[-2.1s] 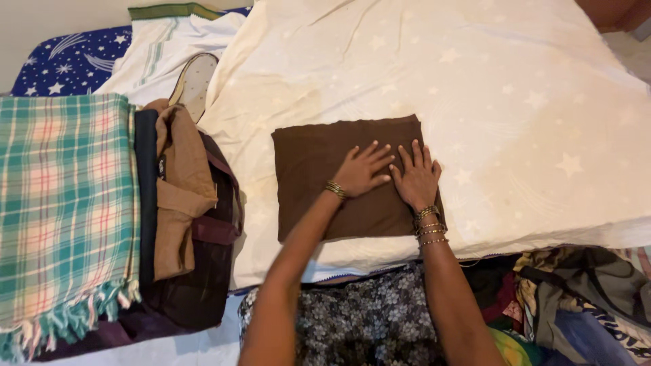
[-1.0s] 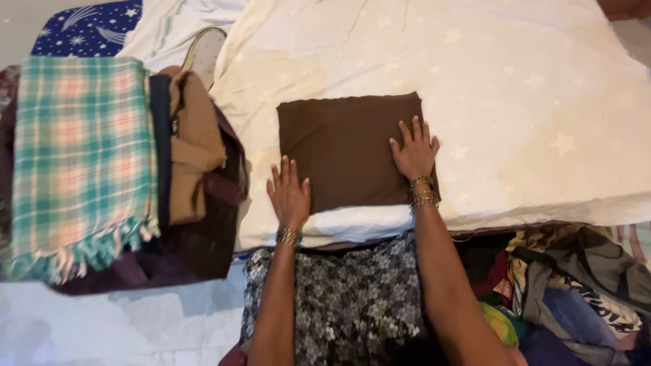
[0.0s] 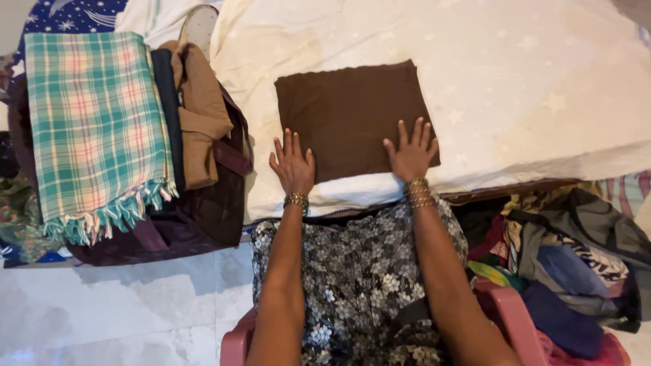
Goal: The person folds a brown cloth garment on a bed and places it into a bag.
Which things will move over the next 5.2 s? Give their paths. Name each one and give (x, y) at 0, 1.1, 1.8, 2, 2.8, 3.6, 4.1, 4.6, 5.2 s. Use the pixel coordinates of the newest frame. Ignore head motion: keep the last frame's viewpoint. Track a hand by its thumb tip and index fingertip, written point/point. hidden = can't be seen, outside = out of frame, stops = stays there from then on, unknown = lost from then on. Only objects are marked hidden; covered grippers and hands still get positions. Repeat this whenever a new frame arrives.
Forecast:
left hand: (310, 151)/(295, 133) (332, 172)/(321, 150) (332, 172)/(321, 150) (332, 174)/(321, 151) (384, 144)/(367, 125) (330, 141)/(318, 119) (356, 162)/(352, 140) (357, 161)/(354, 138) (353, 158)/(348, 136)
right hand: (385, 141)/(401, 120) (395, 158)/(410, 140) (407, 161)/(420, 155) (426, 155)/(444, 145) (384, 152)/(402, 131) (385, 152)/(403, 132) (377, 141)/(375, 127) (400, 106)/(416, 87) (344, 116)/(339, 93)

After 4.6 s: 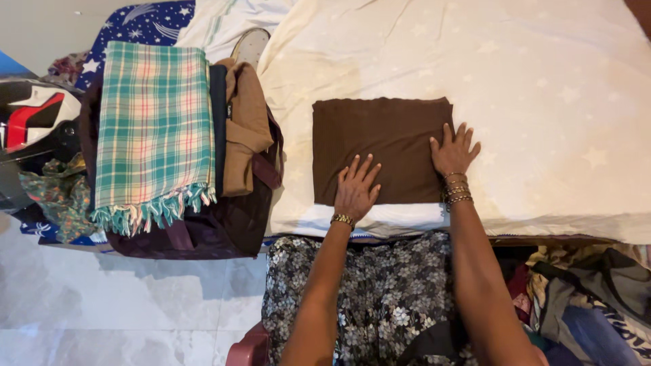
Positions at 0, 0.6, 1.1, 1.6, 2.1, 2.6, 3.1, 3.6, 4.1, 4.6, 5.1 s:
left hand: (379, 187)/(379, 164) (375, 184)/(373, 162) (376, 185)/(371, 169) (376, 183)/(369, 167) (378, 182)/(372, 168) (375, 183)/(373, 162) (375, 184)/(374, 161) (375, 184)/(375, 162) (375, 183)/(375, 160) (375, 181)/(375, 160) (320, 184)/(293, 173)
right hand: (428, 138)/(446, 122) (371, 141)/(369, 119) (339, 156)/(335, 134) (321, 136)/(322, 111) (348, 156)/(347, 141) (340, 125)/(338, 114) (385, 151)/(382, 135) (388, 128)/(390, 114) (420, 124)/(425, 107) (453, 177)/(463, 179) (450, 179)/(468, 180)

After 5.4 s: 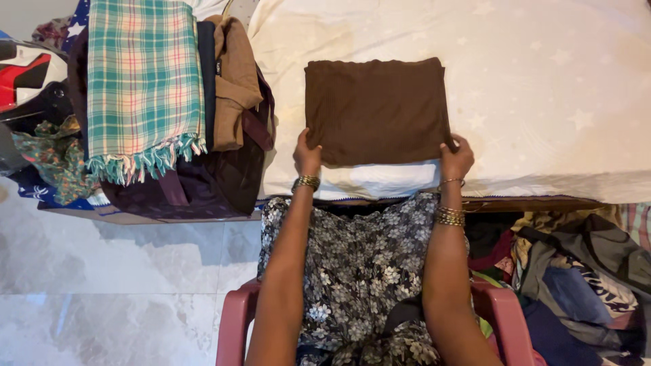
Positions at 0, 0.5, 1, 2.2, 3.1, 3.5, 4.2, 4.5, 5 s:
left hand: (321, 147)/(306, 129) (308, 163)/(295, 143) (370, 152)/(363, 127) (313, 157)/(308, 137) (335, 115)/(328, 95) (330, 115)/(323, 96) (380, 149)/(376, 125) stops
right hand: (442, 144)/(454, 135) (447, 160)/(455, 145) (386, 149)/(394, 126) (416, 135)/(430, 117) (416, 134)/(431, 116) (417, 135)/(431, 117) (403, 122)/(405, 106) (409, 106)/(416, 87) (371, 126)/(371, 108)

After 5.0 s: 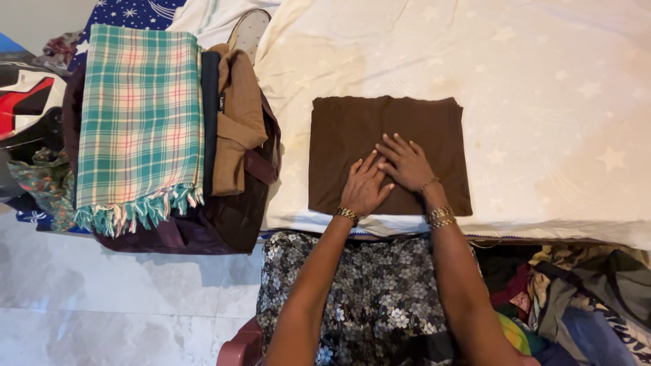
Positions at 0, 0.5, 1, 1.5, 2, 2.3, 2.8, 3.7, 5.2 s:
brown folded cloth garment: (389, 156) (389, 156) (389, 156) (386, 161) (385, 161) (385, 163) (384, 161) (407, 204) (387, 157)
left hand: (392, 186)/(387, 163) (390, 186)/(388, 161) (390, 185)/(388, 159) (387, 228)/(381, 197) (360, 222)/(355, 189) (321, 220)/(322, 191) (306, 214)/(318, 189) (289, 177)/(297, 170) (313, 192)/(313, 185)
right hand: (384, 161)/(384, 142) (388, 133)/(394, 110) (442, 178)/(459, 164) (460, 199)/(474, 186) (466, 195)/(466, 185) (473, 210)/(470, 184) (472, 202)/(455, 181) (516, 187)/(509, 185) (461, 194)/(458, 182)

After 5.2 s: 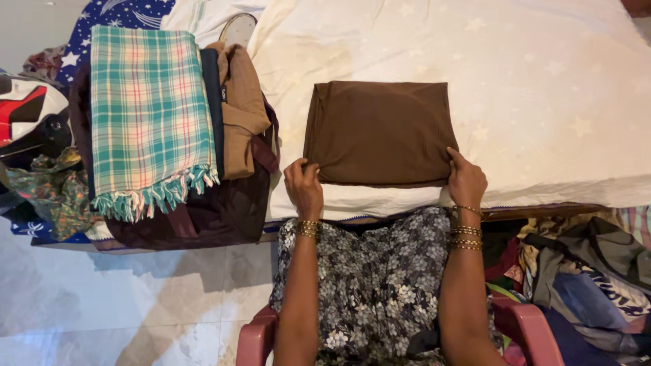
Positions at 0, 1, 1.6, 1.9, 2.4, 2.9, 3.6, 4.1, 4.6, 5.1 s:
left hand: (314, 171)/(314, 164) (371, 150)/(357, 127) (383, 132)/(369, 104) (364, 122)/(342, 97) (337, 96)/(328, 81) (317, 74)/(313, 73) (334, 84)/(330, 86) (323, 75)/(321, 80) (324, 73)/(319, 70) (329, 86)/(322, 90)
right hand: (453, 160)/(449, 150) (386, 158)/(398, 134) (401, 128)/(415, 107) (394, 112)/(411, 95) (418, 93)/(434, 79) (430, 85)/(449, 72) (434, 84)/(450, 76) stops

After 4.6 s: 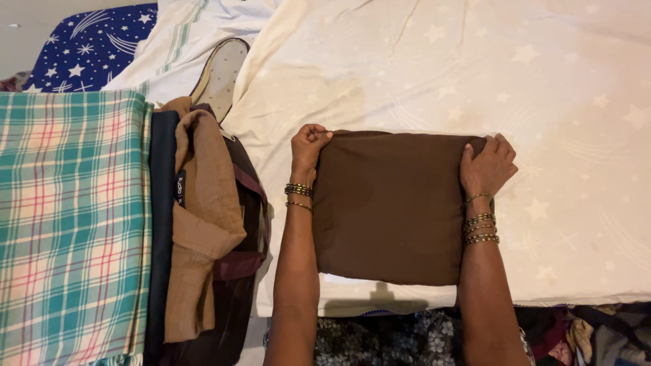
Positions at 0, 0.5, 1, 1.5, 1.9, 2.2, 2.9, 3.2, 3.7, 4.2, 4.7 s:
left hand: (331, 134)/(325, 129) (337, 148)/(327, 151) (317, 127)/(316, 127) (322, 129)/(318, 130) (331, 146)/(319, 158) (331, 149)/(323, 157) (313, 139)/(312, 141) (315, 136)/(313, 138) (311, 138)/(309, 142) (388, 149)/(370, 124) (344, 135)/(340, 119)

